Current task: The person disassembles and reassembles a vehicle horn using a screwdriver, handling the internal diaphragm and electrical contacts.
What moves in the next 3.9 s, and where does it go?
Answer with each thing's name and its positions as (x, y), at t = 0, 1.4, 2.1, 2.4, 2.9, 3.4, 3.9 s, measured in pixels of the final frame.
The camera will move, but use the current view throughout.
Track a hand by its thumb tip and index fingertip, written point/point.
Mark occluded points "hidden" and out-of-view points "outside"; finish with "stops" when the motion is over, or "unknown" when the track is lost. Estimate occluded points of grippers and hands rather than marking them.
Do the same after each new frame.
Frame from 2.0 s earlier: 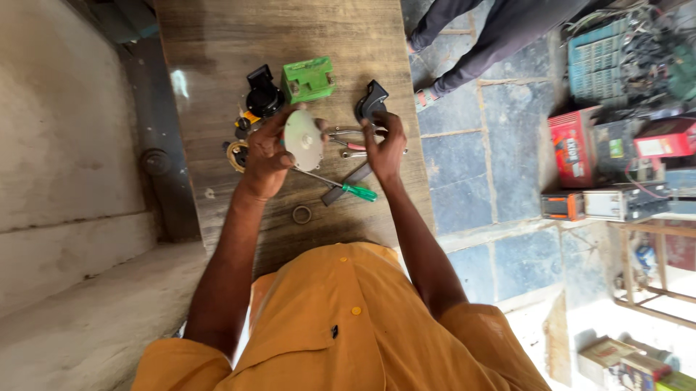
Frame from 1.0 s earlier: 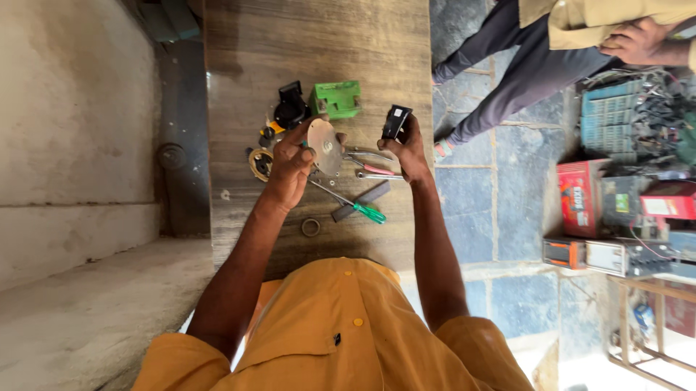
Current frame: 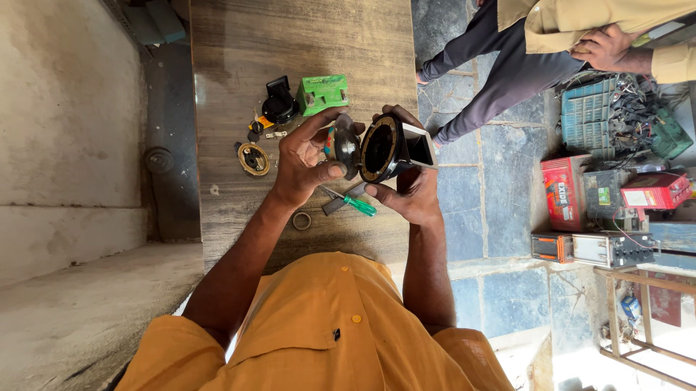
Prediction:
round metal horn driver with diaphragm: (343, 146) (351, 149) (357, 152) (356, 145) hidden hidden hidden
black snail horn housing with white rim: (394, 148) (382, 154) (387, 155) (382, 151) (358, 136) (346, 137) (332, 137)
left hand: (344, 172)/(345, 108) (358, 183)/(357, 117) (363, 185)/(366, 122) (361, 175)/(364, 119) (349, 148)/(351, 123) (316, 128)/(342, 129) (338, 138)/(327, 124)
right hand: (365, 190)/(395, 114) (354, 199)/(376, 124) (360, 204)/(374, 136) (358, 198)/(370, 136) (342, 171)/(378, 113) (373, 141)/(371, 130) (359, 145)/(358, 134)

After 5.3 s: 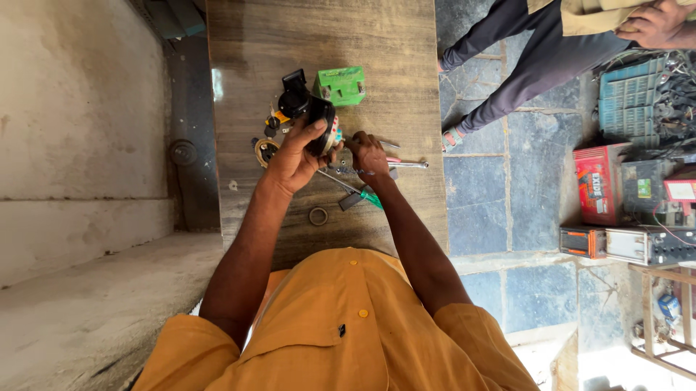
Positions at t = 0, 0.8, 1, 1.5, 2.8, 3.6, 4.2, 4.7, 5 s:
round metal horn driver with diaphragm: (332, 135) (328, 135) (333, 134) (352, 139) (364, 143) stops
black snail horn housing with white rim: (318, 123) (315, 126) (320, 126) (338, 131) (347, 137) stops
left hand: (321, 124)/(327, 113) (310, 127)/(322, 116) (317, 127)/(326, 117) (334, 134)/(345, 120) (344, 141)/(351, 122) (347, 141)/(355, 126) stops
right hand: (352, 146)/(344, 140) (362, 131)/(366, 128) (370, 131)/(371, 126) (352, 149)/(355, 137) (362, 157)/(367, 147) stops

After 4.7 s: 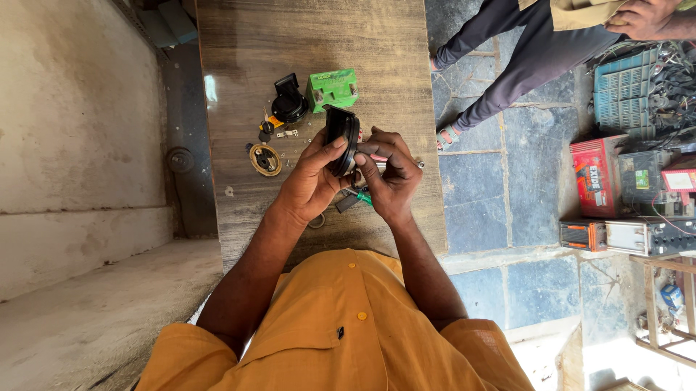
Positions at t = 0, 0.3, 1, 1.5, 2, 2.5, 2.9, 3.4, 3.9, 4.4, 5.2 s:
round metal horn driver with diaphragm: (359, 139) (360, 141) (369, 151) (368, 152) (361, 147) (349, 148) (351, 158) hidden hidden hidden (305, 120)
black snail horn housing with white rim: (341, 138) (341, 139) (350, 143) (348, 142) (344, 139) (333, 132) (342, 136) (301, 122) (306, 117) (301, 123) (326, 109)
left hand: (338, 141)/(347, 125) (340, 142)/(349, 128) (352, 149)/(350, 126) (349, 147)/(349, 126) (341, 141)/(350, 129) (331, 135)/(340, 125) (340, 139)/(352, 134) (305, 126)/(304, 108) (273, 117)/(294, 108) (274, 118)/(305, 109) (322, 139)/(304, 100)
right hand: (356, 156)/(360, 148) (356, 152)/(361, 145) (378, 139)/(377, 123) (376, 141)/(377, 119) (366, 150)/(365, 137) (346, 161)/(353, 142) (357, 154)/(362, 146) (368, 131)/(354, 120) (360, 150)/(349, 139) (355, 160)/(349, 140) (342, 138)/(342, 129)

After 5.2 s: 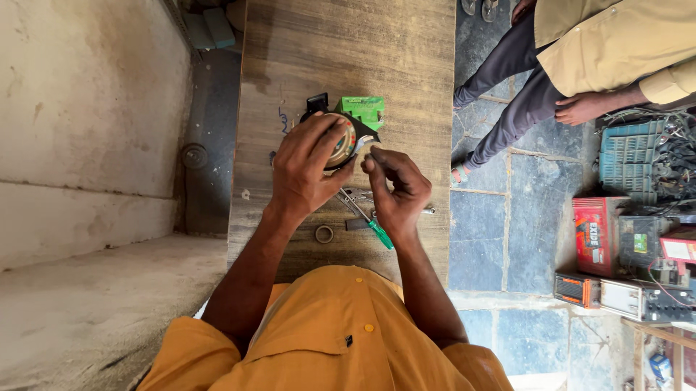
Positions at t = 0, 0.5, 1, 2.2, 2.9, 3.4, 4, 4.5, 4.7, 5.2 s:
black snail horn housing with white rim: (360, 133) (373, 143) (376, 141) (375, 143) (378, 145) (378, 144) (377, 143) (362, 135) stops
left hand: (351, 160)/(342, 122) (355, 167)/(359, 135) (355, 172)/(364, 138) (355, 170)/(364, 141) (358, 174)/(366, 145) (355, 170)/(366, 143) (356, 173)/(367, 142) (353, 160)/(351, 128) (354, 162)/(351, 130) (352, 160)/(341, 120)
right hand: (370, 162)/(372, 153) (361, 169)/(362, 158) (360, 172)/(364, 166) (363, 168)/(368, 161) (361, 173)/(367, 167) (362, 171)/(365, 166) (359, 172)/(369, 169) (375, 179)/(367, 172) (375, 184)/(357, 157) (380, 179)/(372, 155)

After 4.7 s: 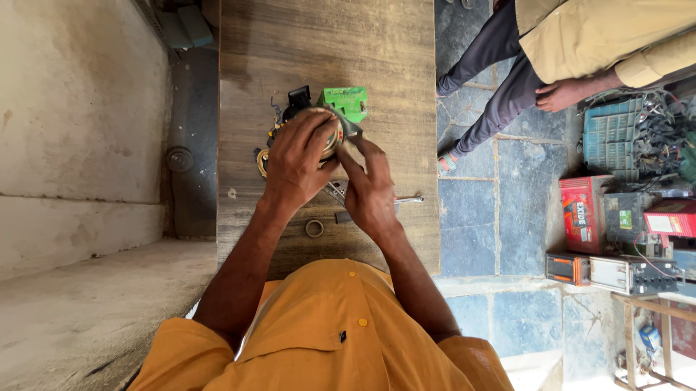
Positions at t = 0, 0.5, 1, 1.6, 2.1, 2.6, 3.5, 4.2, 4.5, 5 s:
round metal horn driver with diaphragm: (326, 133) (326, 131) (322, 134) hidden hidden (290, 138) (277, 136) (301, 147) (311, 149) (319, 161)
black snail horn housing with white rim: (347, 127) (346, 123) (343, 132) (281, 121) (281, 122) (278, 120) (263, 117) (286, 126) (294, 128) (305, 133)
left hand: (339, 152)/(334, 120) (337, 150)/(323, 110) (336, 149)/(321, 116) (278, 121)/(285, 120) (270, 116)/(286, 123) (267, 121)/(291, 125) (257, 120)/(268, 122) (282, 131)/(300, 123) (293, 137)/(299, 125) (304, 145)/(310, 129)
right hand: (362, 173)/(342, 147) (366, 168)/(356, 144) (354, 178)/(331, 165) (337, 166)/(331, 154) (326, 160)/(311, 133) (314, 149)/(313, 145) (316, 145)/(319, 140) (354, 124)/(349, 120) (320, 138)/(322, 130) (325, 145)/(337, 135)

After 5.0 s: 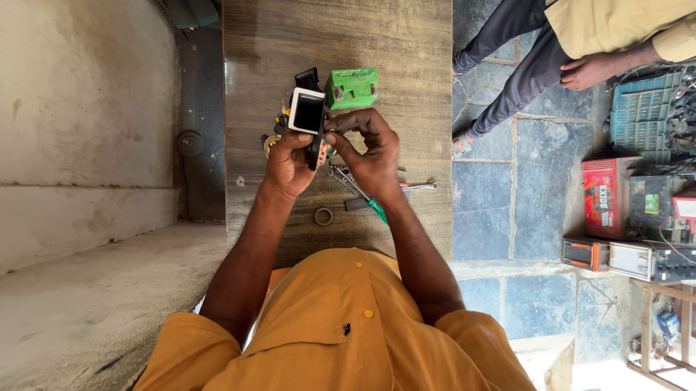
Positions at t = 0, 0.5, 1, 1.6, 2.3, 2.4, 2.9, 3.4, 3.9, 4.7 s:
round metal horn driver with diaphragm: (323, 152) (331, 156) (332, 155) (335, 158) (336, 160) (337, 161) (342, 165) stops
black snail horn housing with white rim: (308, 123) (316, 125) (315, 123) (316, 122) (319, 125) (319, 124) (327, 131) (324, 130) (331, 132) (330, 130)
left hand: (307, 135)/(314, 118) (314, 142)/(327, 110) (318, 144)/(322, 101) (322, 144)/(330, 105) (320, 146)/(332, 107) (318, 150)/(330, 108) (326, 152)/(340, 112) stops
right hand: (329, 137)/(341, 126) (337, 148)/(349, 133) (339, 149)/(348, 121) (343, 149)/(350, 125) (342, 152)/(347, 133) (341, 152)/(348, 136) (345, 161)/(352, 147) (343, 157)/(349, 144) (351, 162)/(355, 148) (348, 157)/(351, 143)

